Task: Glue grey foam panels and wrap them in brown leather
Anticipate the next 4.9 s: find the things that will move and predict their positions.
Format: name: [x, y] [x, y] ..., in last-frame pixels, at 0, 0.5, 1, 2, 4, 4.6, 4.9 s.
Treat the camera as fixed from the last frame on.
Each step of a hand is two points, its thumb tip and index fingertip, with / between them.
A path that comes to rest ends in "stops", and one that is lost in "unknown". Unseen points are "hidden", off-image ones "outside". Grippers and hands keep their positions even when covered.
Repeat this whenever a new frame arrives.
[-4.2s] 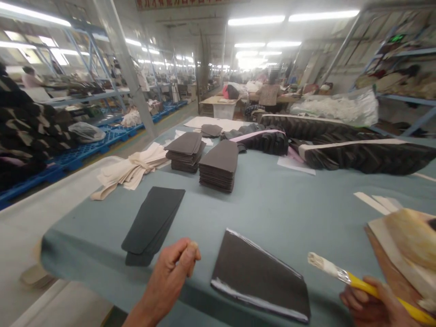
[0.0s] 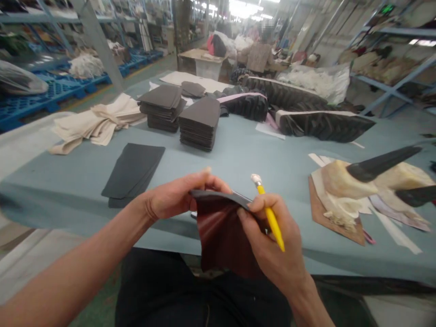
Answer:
brown leather piece with grey backing: [225, 232] [263, 203] [253, 219] [234, 196] [234, 200] stops
yellow-handled glue brush: [267, 209] [310, 230] [322, 223] [292, 212] [272, 200] stops
left hand: [211, 173]/[226, 200] [253, 234]/[261, 226] [222, 228]/[220, 226] [216, 194]/[210, 197] [207, 198]/[195, 204] [204, 202]/[192, 208] [205, 203]/[192, 209]
right hand: [245, 211]/[253, 213] [288, 211]/[301, 224] [299, 206]/[311, 214] [269, 207]/[283, 209] [261, 203]/[279, 208] [264, 207]/[277, 209] [264, 207]/[281, 213]

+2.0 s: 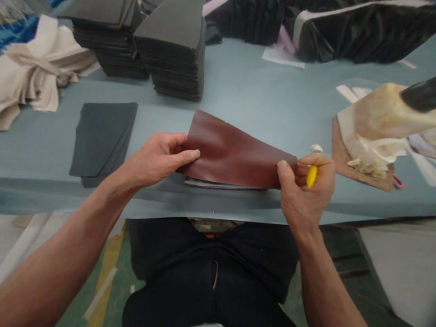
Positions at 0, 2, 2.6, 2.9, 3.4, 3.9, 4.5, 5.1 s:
yellow-handled glue brush: [314, 166] [284, 154] [286, 155] stops
left hand: [207, 156]/[201, 161] [199, 163]/[185, 172] [196, 168]/[182, 177] [197, 170]/[182, 178] [195, 171]/[183, 178] stops
right hand: [282, 164]/[300, 163] [270, 160]/[292, 163] [274, 164]/[289, 164] [274, 164]/[295, 169] [272, 163]/[294, 168] [272, 164]/[292, 168] [271, 164]/[294, 168] [273, 164]/[291, 164]

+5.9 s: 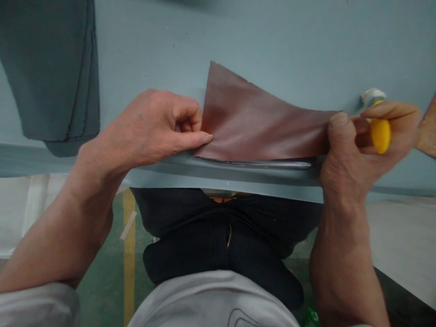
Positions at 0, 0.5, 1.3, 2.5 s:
right hand: [336, 119]/[353, 122] [339, 118]/[353, 124] [333, 118]/[352, 124] [321, 130]/[348, 133]

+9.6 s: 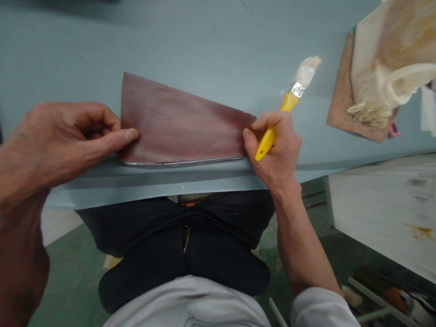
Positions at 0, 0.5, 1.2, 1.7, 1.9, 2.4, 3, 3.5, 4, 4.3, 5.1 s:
brown leather piece with grey backing: [181, 125] [182, 125] [182, 125] [182, 126] [182, 125] [182, 125] [182, 124] [181, 124] [181, 125] [181, 124] [190, 130]
yellow-handled glue brush: [287, 106] [288, 106] [287, 107] [287, 107] [287, 106] [288, 106] [288, 106] [287, 106] [287, 106] [288, 105] [297, 107]
left hand: [136, 133]/[114, 145] [139, 143]/[111, 143] [142, 144]/[112, 144] [146, 146]/[114, 144] stops

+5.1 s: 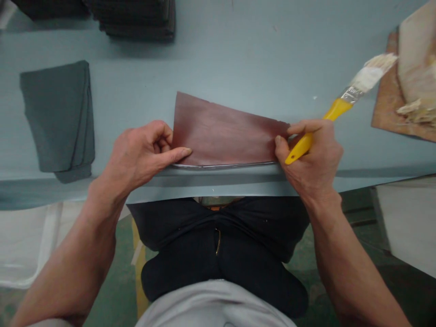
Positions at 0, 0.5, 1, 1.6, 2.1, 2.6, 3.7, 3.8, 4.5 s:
yellow-handled glue brush: [337, 109] [337, 111] [333, 116] [329, 121] [330, 120] [331, 120] [362, 114] [363, 116] [320, 113]
left hand: [188, 152]/[167, 151] [187, 154]/[170, 153] [180, 148]/[170, 155] [179, 151]/[168, 159] [177, 154]/[169, 158] [177, 155]/[168, 158] [178, 155]/[179, 134] [178, 155]/[175, 127] [177, 153]/[182, 141]
right hand: [278, 141]/[286, 133] [279, 142]/[289, 132] [279, 145]/[292, 131] [280, 145]/[293, 131] [279, 146]/[293, 132] [280, 145]/[294, 132] [278, 141]/[300, 122] [279, 141]/[296, 124] [277, 138]/[272, 143]

